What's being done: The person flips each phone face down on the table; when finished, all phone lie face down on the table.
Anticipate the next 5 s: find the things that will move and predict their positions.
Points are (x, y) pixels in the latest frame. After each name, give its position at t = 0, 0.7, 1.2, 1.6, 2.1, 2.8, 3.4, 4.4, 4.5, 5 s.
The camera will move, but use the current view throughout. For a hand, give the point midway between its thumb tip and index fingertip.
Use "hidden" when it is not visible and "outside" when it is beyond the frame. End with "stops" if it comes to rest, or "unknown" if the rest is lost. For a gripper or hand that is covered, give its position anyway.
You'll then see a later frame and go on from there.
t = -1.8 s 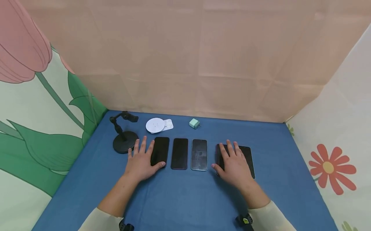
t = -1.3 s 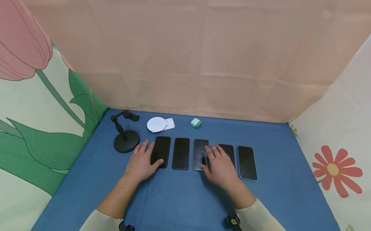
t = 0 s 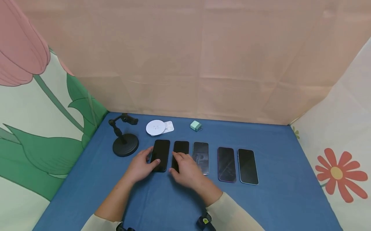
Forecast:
left hand: (153, 153) (151, 153) (148, 153) (145, 152) (143, 149) (144, 145) (150, 146) (155, 152) stops
right hand: (169, 160) (161, 161) (159, 162) (158, 162) (156, 162) (151, 161) (154, 155) (164, 155) stops

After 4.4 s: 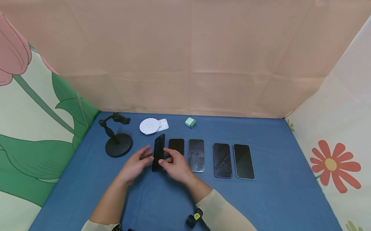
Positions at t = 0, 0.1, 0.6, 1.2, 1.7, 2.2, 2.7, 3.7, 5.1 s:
pink smartphone: (177, 150) (177, 150) (177, 150) (177, 150) (177, 150) (177, 150) (177, 150) (177, 150) (177, 157)
left hand: (149, 151) (149, 151) (147, 151) (142, 151) (140, 151) (142, 151) (150, 150) (162, 152) (165, 153)
right hand: (159, 155) (159, 155) (158, 157) (154, 159) (153, 160) (154, 160) (162, 156) (176, 157) (176, 157)

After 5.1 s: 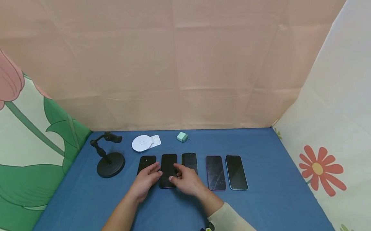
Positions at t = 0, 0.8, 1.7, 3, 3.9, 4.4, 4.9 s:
left hand: (158, 167) (152, 163) (151, 161) (157, 162) stops
right hand: (169, 171) (165, 172) (162, 171) (164, 166) (169, 166) (171, 168) (171, 170)

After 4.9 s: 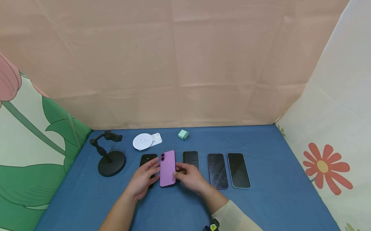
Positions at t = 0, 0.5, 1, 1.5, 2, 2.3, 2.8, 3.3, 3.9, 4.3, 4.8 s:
left hand: (156, 162) (156, 162) (157, 163) (160, 162) (166, 164) (170, 165) (175, 167) (178, 166) (179, 166) (178, 165) (177, 164)
right hand: (172, 169) (171, 171) (171, 172) (174, 170) (180, 168) (186, 168) (193, 168) stops

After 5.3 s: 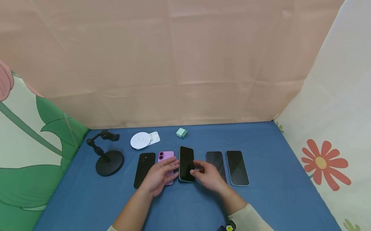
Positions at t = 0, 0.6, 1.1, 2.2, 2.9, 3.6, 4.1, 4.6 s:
right hand: (190, 166) (185, 166) (181, 167) (184, 162) (190, 163) (195, 165) (195, 167) (190, 169)

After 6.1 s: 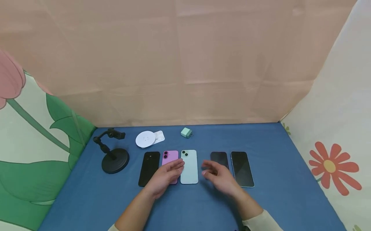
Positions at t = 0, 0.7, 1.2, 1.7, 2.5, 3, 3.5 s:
purple-edged smartphone with scratched screen: (220, 163) (220, 163) (220, 163) (220, 163) (217, 170) (216, 168) (213, 166)
left hand: (179, 165) (193, 165) (205, 169) (209, 171) (206, 170) (203, 168) (200, 164)
right hand: (200, 168) (215, 165) (224, 166) (224, 168) (224, 167) (221, 167) (216, 166)

